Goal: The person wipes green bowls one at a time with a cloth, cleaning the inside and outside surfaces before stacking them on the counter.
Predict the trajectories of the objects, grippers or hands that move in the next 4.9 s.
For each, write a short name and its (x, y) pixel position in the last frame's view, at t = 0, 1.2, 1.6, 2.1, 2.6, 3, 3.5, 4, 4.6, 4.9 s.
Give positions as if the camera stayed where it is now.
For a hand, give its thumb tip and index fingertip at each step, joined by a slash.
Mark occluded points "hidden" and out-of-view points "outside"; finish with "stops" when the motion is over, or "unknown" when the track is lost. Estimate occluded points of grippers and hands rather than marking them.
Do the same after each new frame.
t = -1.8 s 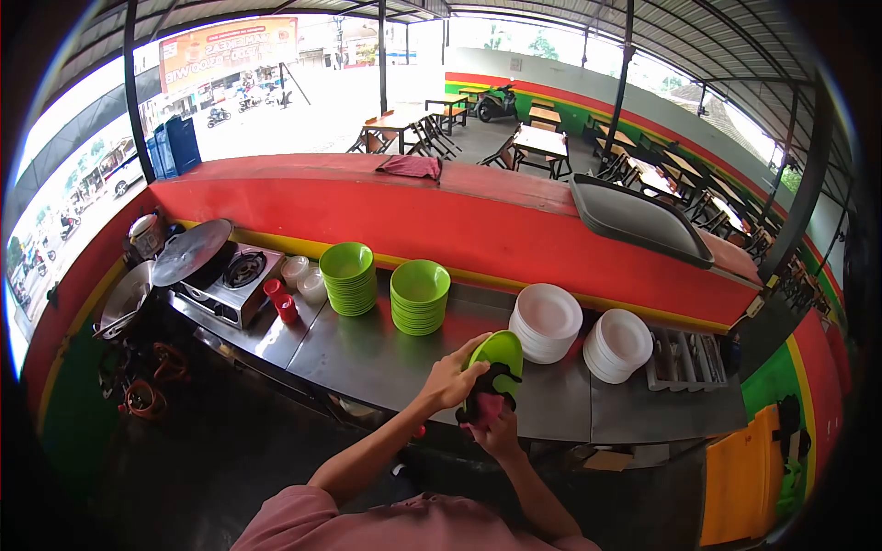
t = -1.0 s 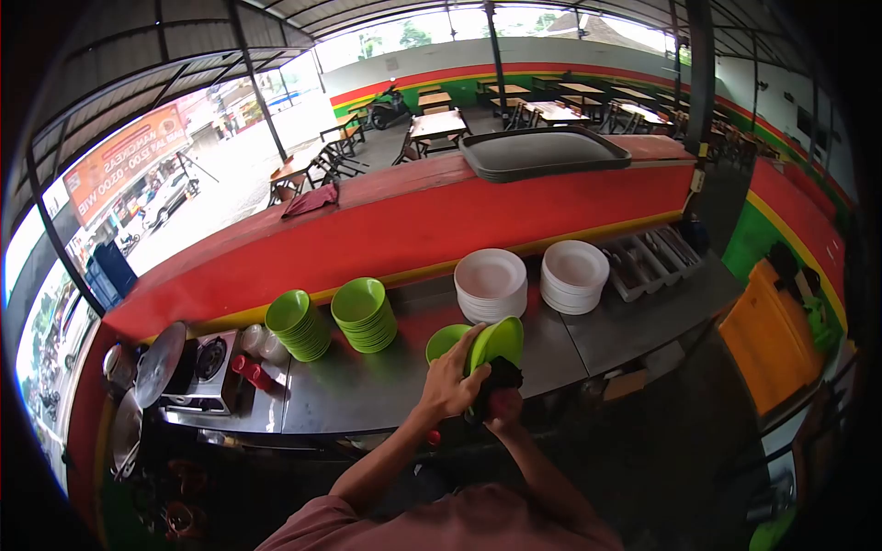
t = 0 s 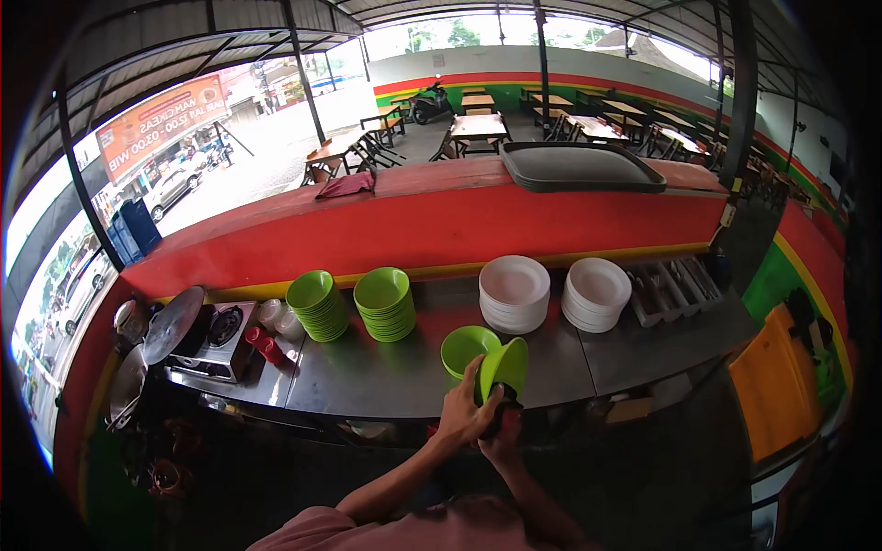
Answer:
green plastic bowl: (503, 372) (466, 397) (455, 408) (429, 426) (430, 439) (417, 444) (441, 429) (445, 417) stops
black and pink cloth: (502, 413) (474, 443) (470, 441) (444, 456) (430, 478) (430, 472) (454, 476) (460, 459) (462, 449) (459, 467)
left hand: (500, 392)/(479, 358) (470, 419)/(447, 387) (451, 424)/(432, 394) (426, 440)/(410, 415) (410, 438)/(403, 423) (405, 439)/(396, 425) (440, 446)/(413, 418) (440, 436)/(417, 406) (423, 432)/(409, 413) (446, 443)/(417, 411)
right hand: (475, 424)/(489, 401) (465, 437)/(463, 417) (450, 455)/(457, 434) (419, 482)/(419, 449) (412, 508)/(407, 470) (407, 492)/(405, 462) (428, 485)/(421, 465) (439, 472)/(434, 455) (443, 473)/(440, 456) (434, 476)/(429, 458)

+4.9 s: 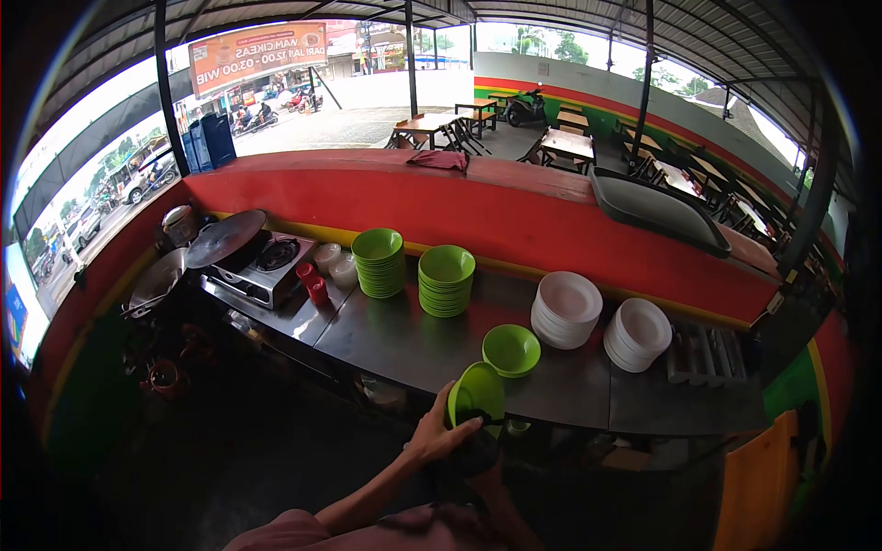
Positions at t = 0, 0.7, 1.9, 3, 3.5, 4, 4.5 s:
green plastic bowl: (477, 398) (475, 393) (459, 399) (485, 403) (503, 430) (504, 426) (504, 442)
black and pink cloth: (475, 448) (470, 447) (510, 425) (492, 439) (490, 471) (496, 464) (522, 462)
left hand: (476, 419)/(456, 383) (479, 412)/(451, 375) (430, 368)/(445, 377) (479, 399)/(474, 404) (499, 434)/(479, 444) (502, 436)/(485, 436) (470, 421)/(482, 436)
right hand: (448, 450)/(452, 430) (444, 441)/(453, 419) (477, 437)/(481, 428) (464, 438)/(469, 428) (515, 436)/(497, 429) (526, 427)/(506, 422) (552, 431)/(533, 426)

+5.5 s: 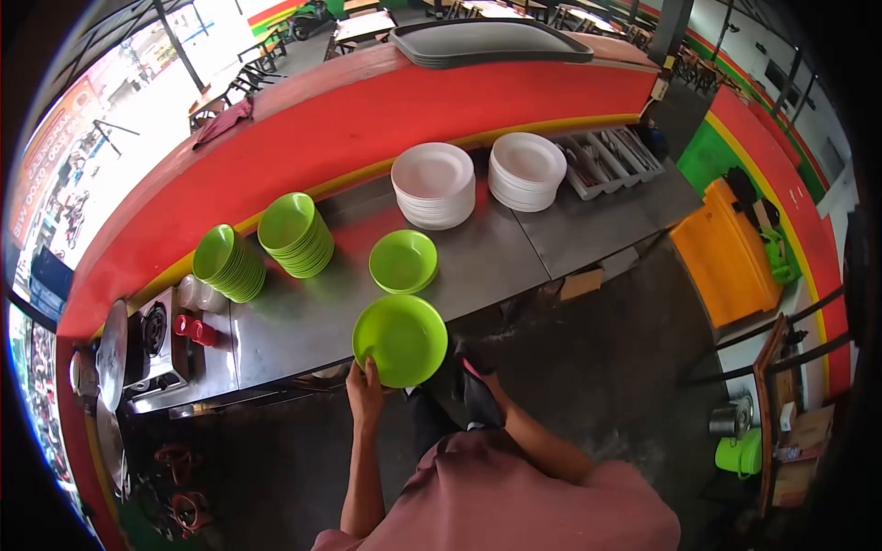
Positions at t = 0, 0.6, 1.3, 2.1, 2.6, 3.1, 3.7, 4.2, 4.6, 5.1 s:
green plastic bowl: (400, 340) (394, 269) (401, 259) stops
green plastic bowl: (287, 222) (287, 222) (287, 222) (287, 222) (287, 222) (290, 226) (263, 218) (254, 216) (299, 266) (328, 310)
black and pink cloth: (471, 380) (441, 330) (427, 328) (336, 373) (290, 270) (293, 286) (309, 312) (330, 332) (370, 339) (394, 350)
left hand: (370, 358)/(375, 354) (364, 269)/(363, 274) (372, 261)/(365, 279) (251, 323)/(269, 323) (265, 246)/(261, 242) (272, 241)/(261, 227) (239, 220)/(245, 215) (228, 216)/(236, 208) (271, 253)/(282, 242) (300, 303)/(306, 285)
right hand: (464, 362)/(458, 357) (434, 322)/(432, 317) (435, 331)/(433, 321) (351, 362)/(344, 360) (300, 251)/(293, 247) (304, 270)/(294, 267) (326, 302)/(315, 294) (352, 329)/(337, 320) (391, 348)/(383, 331) (407, 340)/(407, 326)

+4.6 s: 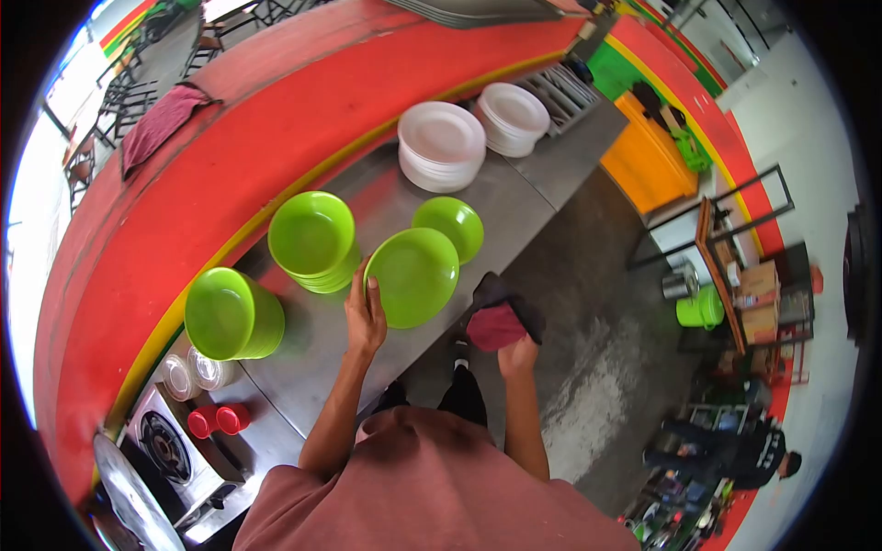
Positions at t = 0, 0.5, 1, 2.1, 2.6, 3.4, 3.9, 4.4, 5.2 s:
green plastic bowl: (412, 277) (501, 308) (532, 332) (515, 332) (526, 341) (543, 346) (552, 329) (546, 351) (534, 362)
black and pink cloth: (502, 317) (528, 316) (542, 319) (496, 356) (520, 348) (549, 370) (535, 347) (521, 364) (534, 377)
left hand: (371, 277)/(369, 257) (471, 316)/(478, 293) (520, 351)/(509, 322) (486, 349)/(473, 323) (517, 361)/(492, 331) (542, 351)/(516, 326) (550, 343)/(527, 318) (546, 357)/(521, 338) (551, 378)/(519, 338)
right hand: (530, 315)/(513, 303) (540, 301)/(529, 290) (550, 310)/(535, 298) (494, 393)/(470, 378) (514, 386)/(501, 364) (537, 406)/(528, 379) (515, 393)/(508, 356) (505, 406)/(498, 390) (519, 410)/(524, 370)

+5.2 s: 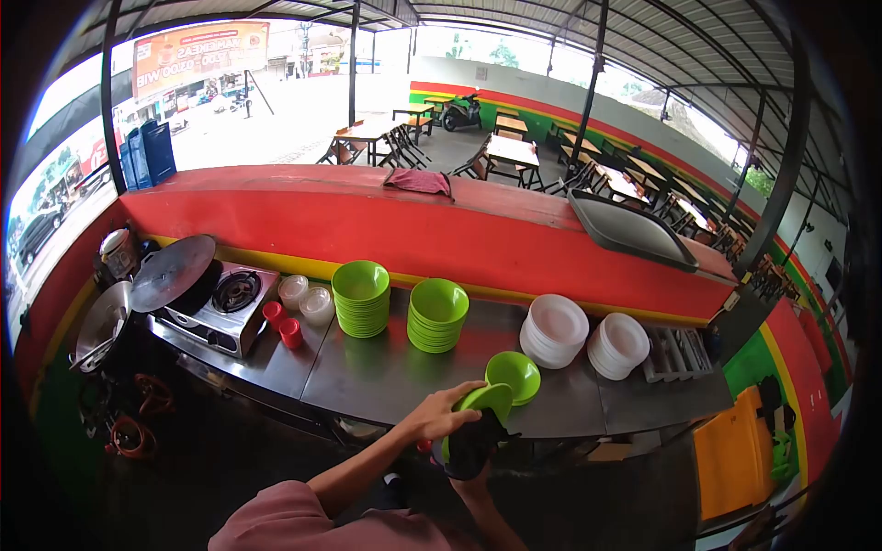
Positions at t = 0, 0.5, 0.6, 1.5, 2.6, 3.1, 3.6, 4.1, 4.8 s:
green plastic bowl: (478, 416) (476, 427) (480, 423) (526, 468) (517, 466) (517, 469) (526, 484) (520, 466) (482, 463)
black and pink cloth: (471, 445) (468, 452) (476, 451) (470, 490) (509, 491) (509, 482) (471, 504) (464, 499) (464, 483)
left hand: (477, 417)/(482, 383) (472, 429)/(476, 393) (475, 425)/(478, 392) (516, 469)/(527, 439) (508, 467)/(524, 434) (502, 479)/(514, 447) (511, 480)/(522, 453) (511, 464)/(513, 437) (476, 460)/(478, 427)
right hand: (439, 458)/(470, 430) (436, 470)/(457, 448) (440, 463)/(451, 441) (446, 493)/(465, 463) (470, 506)/(487, 479) (483, 483)/(498, 461) (455, 504)/(464, 483) (449, 507)/(468, 477) (433, 499)/(447, 475)

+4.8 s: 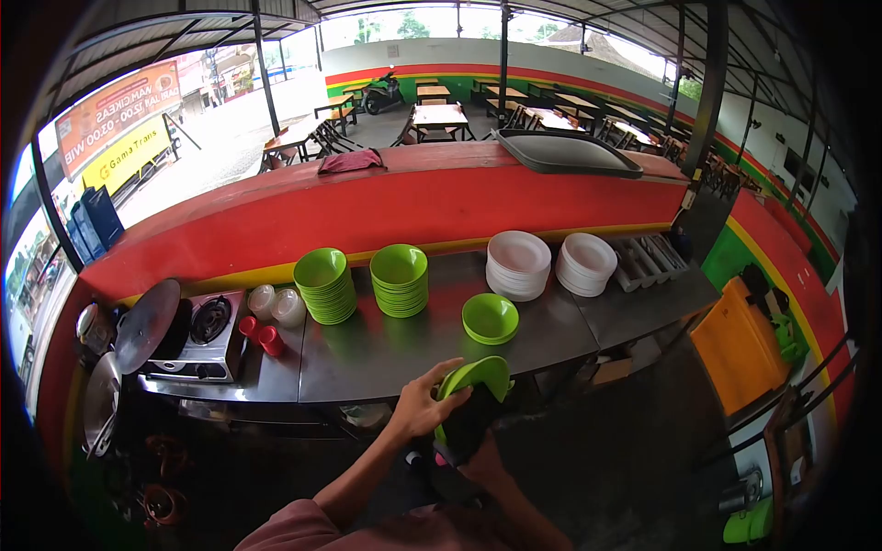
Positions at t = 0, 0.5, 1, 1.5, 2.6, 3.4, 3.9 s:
green plastic bowl: (474, 393) (470, 394) (473, 400) (474, 400) (497, 351) (505, 296) (533, 286)
black and pink cloth: (469, 423) (470, 425) (474, 433) (471, 425) (524, 388) (502, 353) (531, 326)
left hand: (467, 389)/(460, 360) (466, 388)/(462, 362) (465, 402)/(465, 375) (464, 399)/(464, 380) (480, 326)/(486, 343) (477, 276)/(490, 287) (529, 283)/(516, 292)
right hand: (444, 449)/(448, 419) (445, 449)/(455, 418) (454, 438)/(463, 406) (446, 438)/(453, 403) (500, 382)/(520, 373) (479, 338)/(495, 342) (535, 320)/(538, 319)

